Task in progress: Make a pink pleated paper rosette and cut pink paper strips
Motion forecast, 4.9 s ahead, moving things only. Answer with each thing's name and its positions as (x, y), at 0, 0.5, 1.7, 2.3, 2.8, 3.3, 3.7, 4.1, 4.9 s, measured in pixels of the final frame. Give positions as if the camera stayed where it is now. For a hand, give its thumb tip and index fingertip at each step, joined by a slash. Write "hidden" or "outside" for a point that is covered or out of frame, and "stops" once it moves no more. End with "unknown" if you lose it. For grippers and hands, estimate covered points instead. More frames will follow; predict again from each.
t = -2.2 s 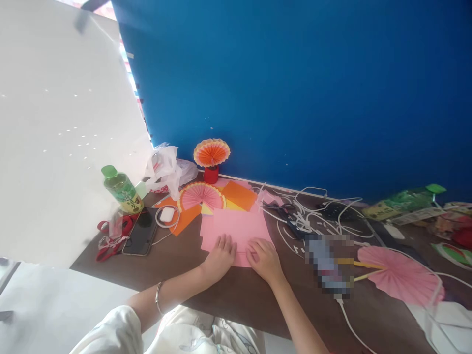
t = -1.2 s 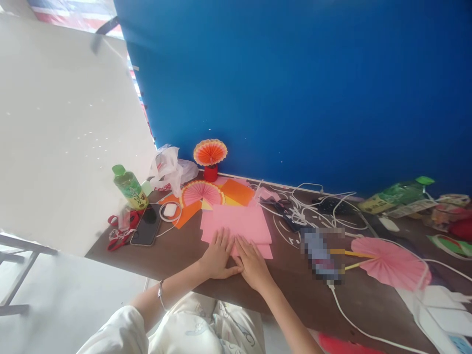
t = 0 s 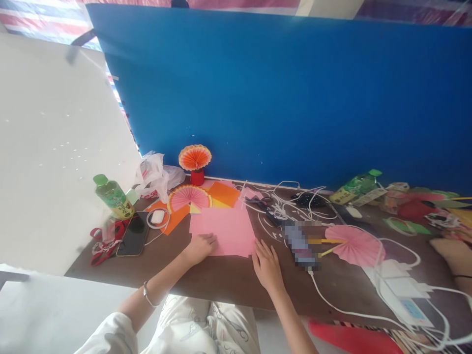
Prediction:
left hand: (215, 245)/(215, 247) (216, 250)/(218, 249) (199, 237)/(204, 236) (216, 249)/(212, 250) (197, 231)/(195, 236) (205, 235)/(195, 218) (205, 235)/(194, 217) (204, 236)/(202, 222) (209, 222)/(203, 229)
right hand: (255, 253)/(251, 242) (234, 252)/(228, 248) (261, 261)/(260, 267) (238, 250)/(229, 248) (269, 245)/(259, 237) (245, 256)/(240, 251) (231, 253)/(227, 255) (235, 251)/(233, 249) (247, 240)/(244, 240)

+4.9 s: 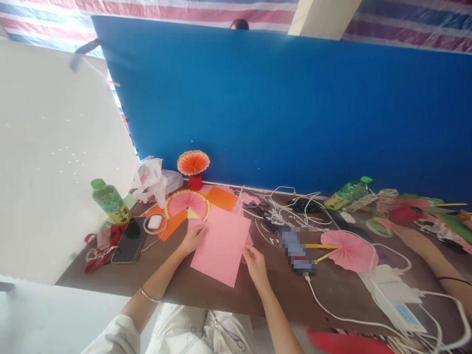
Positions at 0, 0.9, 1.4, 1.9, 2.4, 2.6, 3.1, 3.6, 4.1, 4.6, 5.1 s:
folded pink paper sheet: (221, 245) (213, 233) (212, 231) (204, 219) stops
black and yellow utility knife: (256, 211) (266, 209) (283, 216) (258, 237) (244, 253) (244, 251) (252, 245) (246, 253) stops
left hand: (205, 228)/(199, 235) (197, 222)/(197, 230) (195, 221)/(195, 230) (185, 217)/(186, 226) (183, 216)/(185, 226) stops
right hand: (243, 246)/(240, 246) (272, 212)/(272, 215) (286, 219)/(287, 216) (262, 244)/(262, 240) (251, 263)/(248, 250) (251, 262)/(248, 248) (256, 259)/(254, 249) (254, 266)/(250, 253) (261, 267)/(253, 256) (262, 268)/(254, 257) (264, 266)/(256, 253)

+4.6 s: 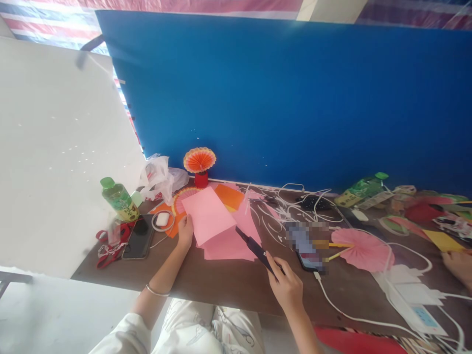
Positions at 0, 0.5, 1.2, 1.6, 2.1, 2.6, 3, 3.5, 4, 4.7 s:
folded pink paper sheet: (208, 215) (208, 216) (212, 219) (218, 224) (232, 236) stops
black and yellow utility knife: (257, 251) (257, 251) (257, 254) (258, 261) (271, 271) (269, 266) (270, 264) stops
left hand: (191, 213)/(190, 224) (191, 214)/(190, 224) (194, 215)/(196, 224) (201, 220)/(201, 227) (216, 230)/(213, 232) (238, 253)/(232, 229) (238, 253)/(233, 229) unknown
right hand: (273, 266)/(264, 255) (275, 265)/(267, 252) (275, 267)/(266, 255) (263, 269)/(266, 258) (275, 278)/(279, 269) (273, 273)/(273, 260) (275, 273)/(274, 261) (276, 274)/(276, 259) (275, 273)/(274, 258) (278, 267)/(282, 258)

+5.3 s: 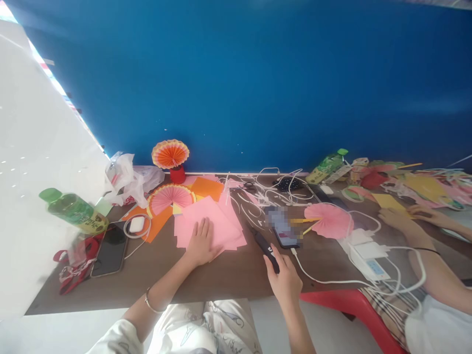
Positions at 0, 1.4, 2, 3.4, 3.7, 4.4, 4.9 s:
black and yellow utility knife: (266, 250) (244, 243) (245, 242) (273, 231) (259, 239) (238, 231) (239, 228)
left hand: (221, 246)/(214, 222) (218, 243)/(214, 222) (221, 247)/(214, 222) (222, 249)/(214, 222) (221, 247)/(214, 222) (212, 232)/(213, 223) (218, 241)/(213, 222)
right hand: (268, 256)/(273, 245) (245, 244)/(249, 239) (243, 242)/(250, 239) (263, 235)/(272, 234) (256, 243)/(262, 240) (241, 235)/(243, 233) (242, 234)/(241, 227)

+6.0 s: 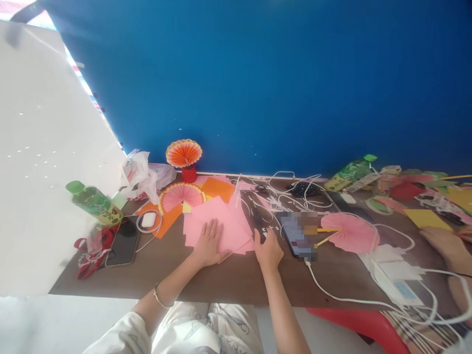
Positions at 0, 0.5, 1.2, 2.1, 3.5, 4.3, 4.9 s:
folded pink paper sheet: (221, 228) (219, 219) (223, 235) (235, 249) hidden (235, 250) (236, 250)
black and yellow utility knife: (260, 227) (256, 245) (248, 237) (257, 240) (254, 241) (255, 240) (267, 236)
left hand: (229, 251)/(223, 224) (215, 223)/(217, 229) (220, 239)/(212, 220) (228, 241)/(222, 222) unknown
right hand: (258, 231)/(266, 228) (259, 249)/(260, 249) (247, 238)/(249, 232) (259, 246)/(256, 241) (259, 249)/(258, 242) (259, 249)/(259, 241) (263, 242)/(272, 238)

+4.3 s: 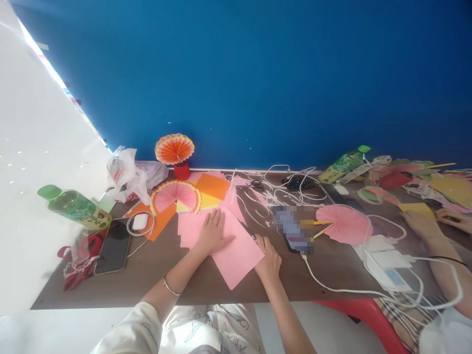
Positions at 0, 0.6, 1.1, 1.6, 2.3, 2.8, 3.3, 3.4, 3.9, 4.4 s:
folded pink paper sheet: (232, 247) (234, 247) (230, 241) (226, 224) (227, 233) (227, 245) (214, 233) (214, 230) (230, 246) (227, 244)
black and yellow utility knife: (252, 236) (264, 232) (273, 244) (274, 253) (275, 248) (280, 249) (251, 242) (249, 240) (245, 226) (242, 226)
left hand: (233, 236)/(224, 212) (233, 240)/(226, 213) (229, 232)/(226, 216) (214, 212)/(214, 209) (219, 222)/(221, 213) (229, 256)/(234, 240) (214, 223)/(220, 221) (218, 228)/(218, 216) (217, 232)/(216, 218) (218, 230)/(212, 213)
right hand: (256, 245)/(256, 237) (261, 237)/(269, 233) (273, 250)/(277, 244) (274, 259)/(274, 251) (276, 253)/(277, 246) (279, 256)/(279, 249) (257, 250)/(254, 241) (253, 246)/(251, 237) (246, 235)/(241, 225) (247, 232)/(240, 222)

